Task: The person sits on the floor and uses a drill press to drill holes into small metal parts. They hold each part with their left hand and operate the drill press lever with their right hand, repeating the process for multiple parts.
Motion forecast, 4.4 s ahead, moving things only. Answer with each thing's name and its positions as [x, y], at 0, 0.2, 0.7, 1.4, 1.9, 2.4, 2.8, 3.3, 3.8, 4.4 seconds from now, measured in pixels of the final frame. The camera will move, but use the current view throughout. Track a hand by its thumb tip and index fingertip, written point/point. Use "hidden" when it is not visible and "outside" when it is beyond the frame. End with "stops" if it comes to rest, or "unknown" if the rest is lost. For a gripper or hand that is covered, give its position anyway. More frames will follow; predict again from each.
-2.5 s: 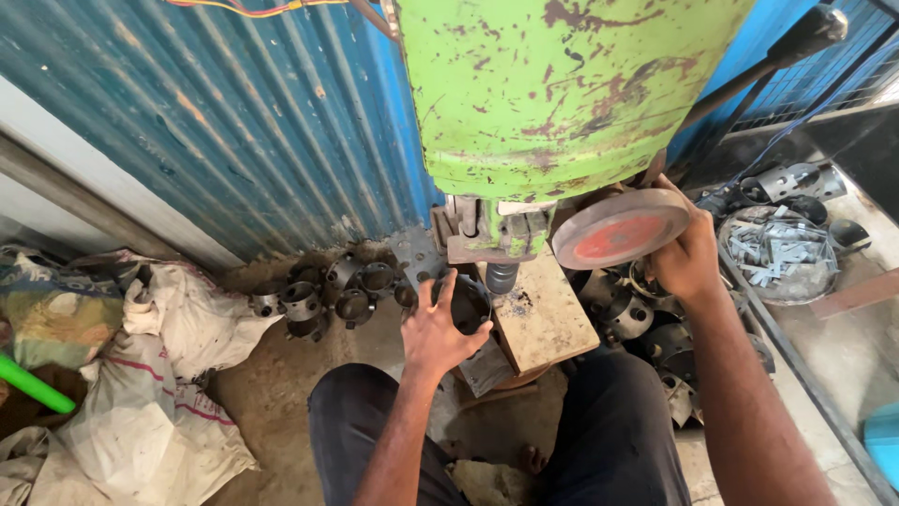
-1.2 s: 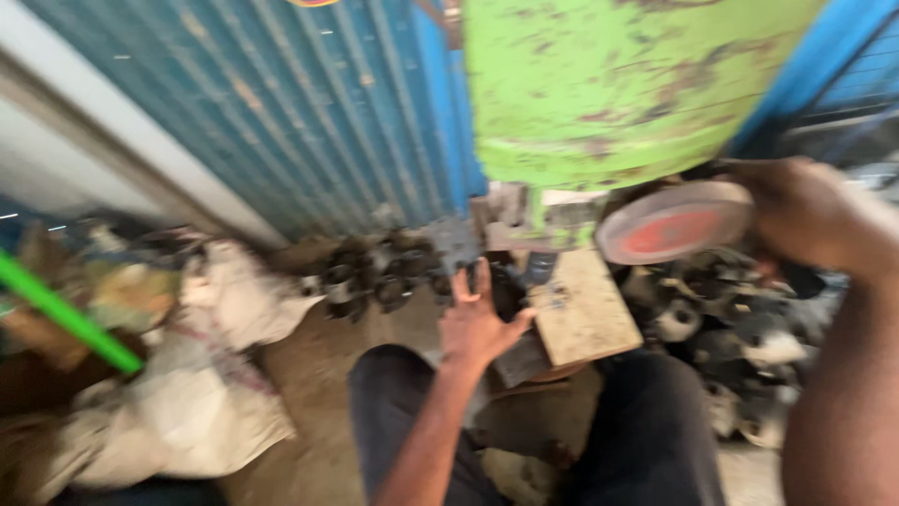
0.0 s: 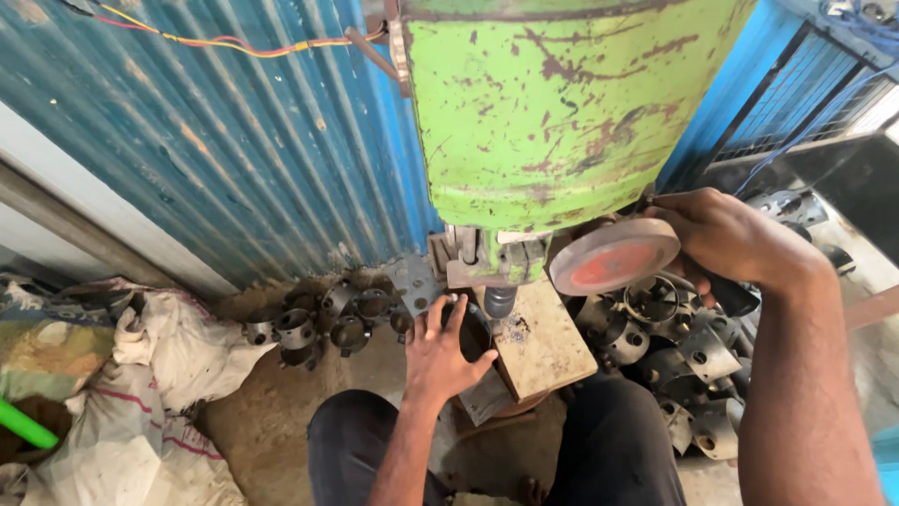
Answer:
drill press feed handle with red wheel: [618, 256] [622, 251] [620, 250] [620, 253] [619, 251] [621, 251] [620, 249] [631, 242] [637, 245] [615, 241]
right hand: [651, 208]/[641, 223] [650, 212]/[636, 224] [653, 226]/[631, 225] [658, 242]/[630, 224] [642, 241]/[621, 227] [662, 238]/[629, 223] [649, 240]/[628, 215] [642, 232]/[631, 233] [650, 247]/[649, 222] [637, 248]/[626, 217]

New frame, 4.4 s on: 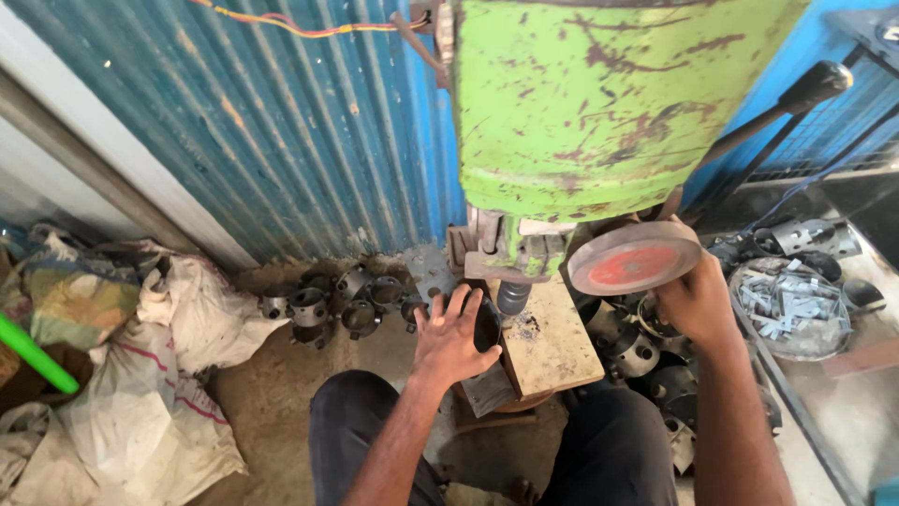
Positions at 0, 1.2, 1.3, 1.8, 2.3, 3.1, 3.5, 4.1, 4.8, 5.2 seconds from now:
right hand: [660, 266]/[651, 235] [669, 269]/[649, 258] [668, 269]/[650, 255] [675, 275]/[662, 235] [670, 274]/[648, 257] [705, 246]/[689, 214] [703, 240]/[686, 219] [697, 255]/[660, 224] [701, 261]/[655, 226] [682, 259]/[653, 253]

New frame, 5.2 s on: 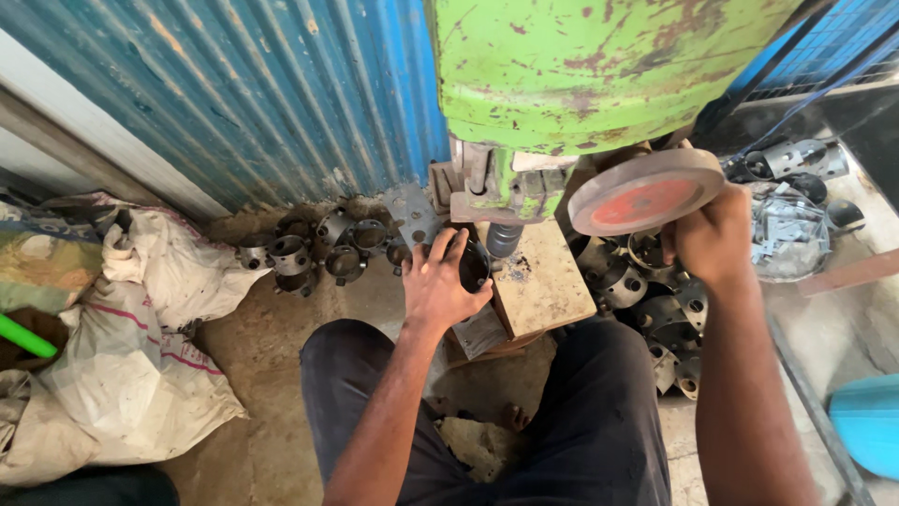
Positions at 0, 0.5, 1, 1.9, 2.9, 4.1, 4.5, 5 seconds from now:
right hand: [687, 187]/[654, 181] [681, 183]/[654, 196] [682, 190]/[656, 198] [686, 192]/[660, 196] [679, 192]/[656, 197] [677, 187]/[659, 163] [678, 189]/[661, 151] [655, 186]/[641, 181]

